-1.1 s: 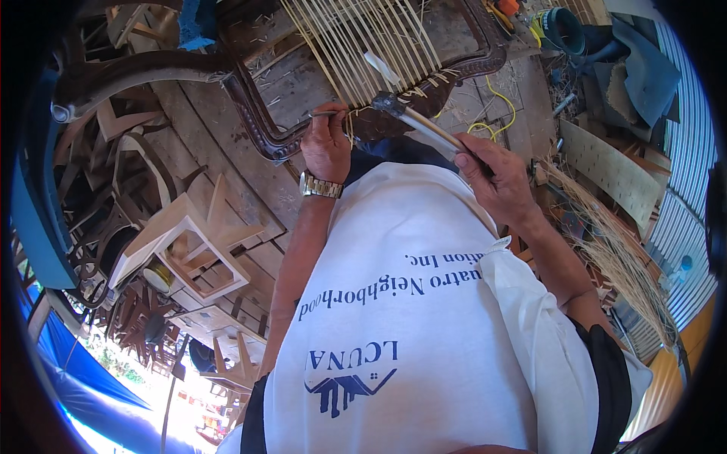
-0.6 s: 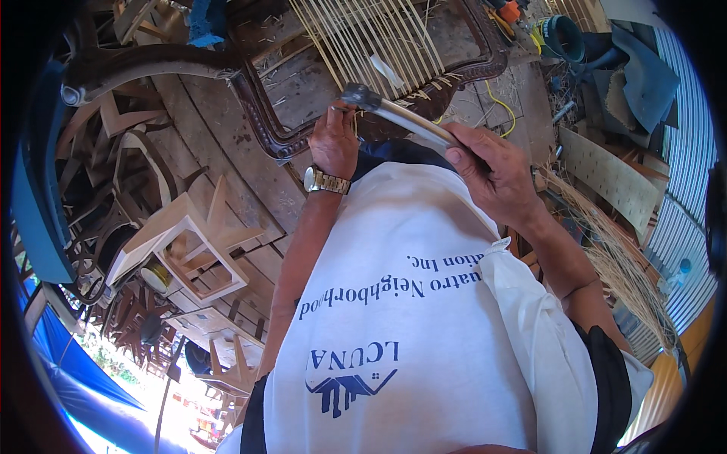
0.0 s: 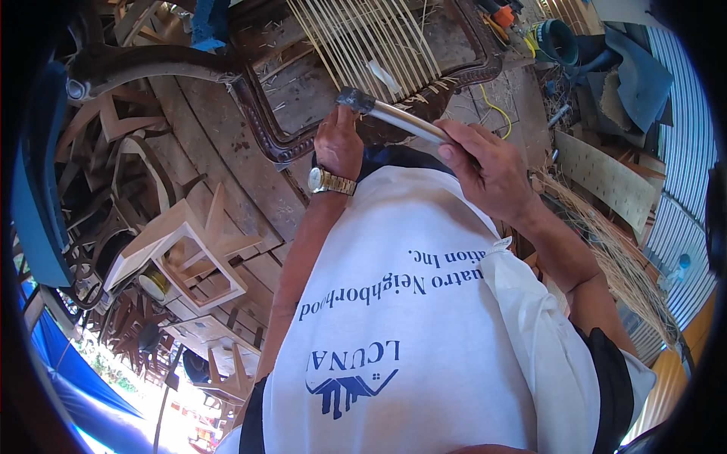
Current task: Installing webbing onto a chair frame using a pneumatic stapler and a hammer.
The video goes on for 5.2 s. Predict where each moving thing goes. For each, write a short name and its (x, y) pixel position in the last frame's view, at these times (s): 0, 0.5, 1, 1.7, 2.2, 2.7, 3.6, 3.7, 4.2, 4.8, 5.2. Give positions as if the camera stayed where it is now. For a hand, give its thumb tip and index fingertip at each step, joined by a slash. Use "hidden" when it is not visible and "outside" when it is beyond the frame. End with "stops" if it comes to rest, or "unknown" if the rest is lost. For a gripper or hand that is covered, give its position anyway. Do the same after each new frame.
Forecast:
metal-handled hammer: (409, 121) (420, 118) (458, 99) (448, 108) (410, 136) (413, 134) (466, 120) (464, 119) (465, 119) (454, 114) (481, 121)
thin metal awl: hidden hidden (314, 121) (334, 120) hidden hidden (282, 91) (296, 83) (317, 78) (314, 83) (297, 94)
left hand: (350, 117)/(350, 113) (354, 111)/(351, 107) (328, 118)/(331, 116) (345, 120)/(347, 114) (348, 124)/(350, 116) (348, 123)/(351, 114) (302, 109)/(303, 106) (314, 95)/(308, 96) (344, 95)/(326, 99) (340, 97)/(325, 105) (327, 101)/(311, 108)
right hand: (446, 151)/(442, 126) (449, 153)/(449, 125) (476, 146)/(476, 120) (472, 145)/(470, 125) (448, 163)/(443, 133) (447, 158)/(441, 130) (485, 154)/(482, 141) (483, 152)/(481, 139) (482, 151)/(480, 137) (473, 145)/(471, 134) (488, 146)/(482, 141)

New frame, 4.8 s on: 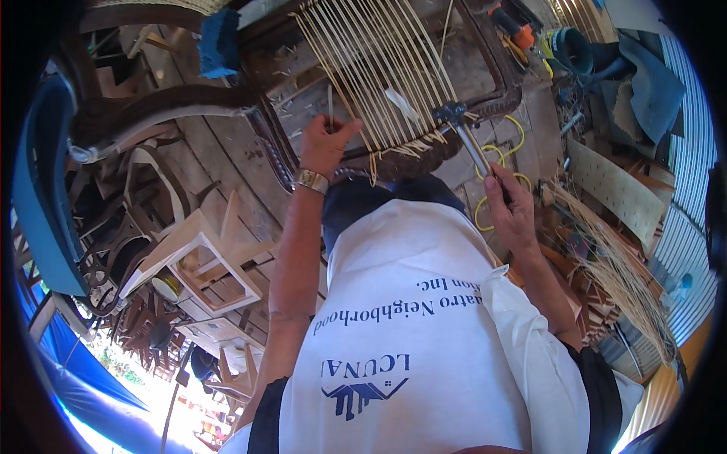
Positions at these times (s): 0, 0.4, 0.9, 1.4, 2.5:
metal-handled hammer: (471, 148) (497, 149) (508, 109) (465, 56) (508, 110)
thin metal awl: (331, 107) (313, 117) (309, 96) (295, 97) (263, 30)
left hand: (358, 123)/(342, 129) (344, 124)/(328, 130) (337, 102)/(321, 106) (314, 100)/(312, 102) (276, 25)/(274, 20)
right hand: (488, 181)/(486, 168) (502, 175)/(497, 168) (511, 119)/(516, 108) (494, 94)/(495, 78) (508, 141)/(510, 134)

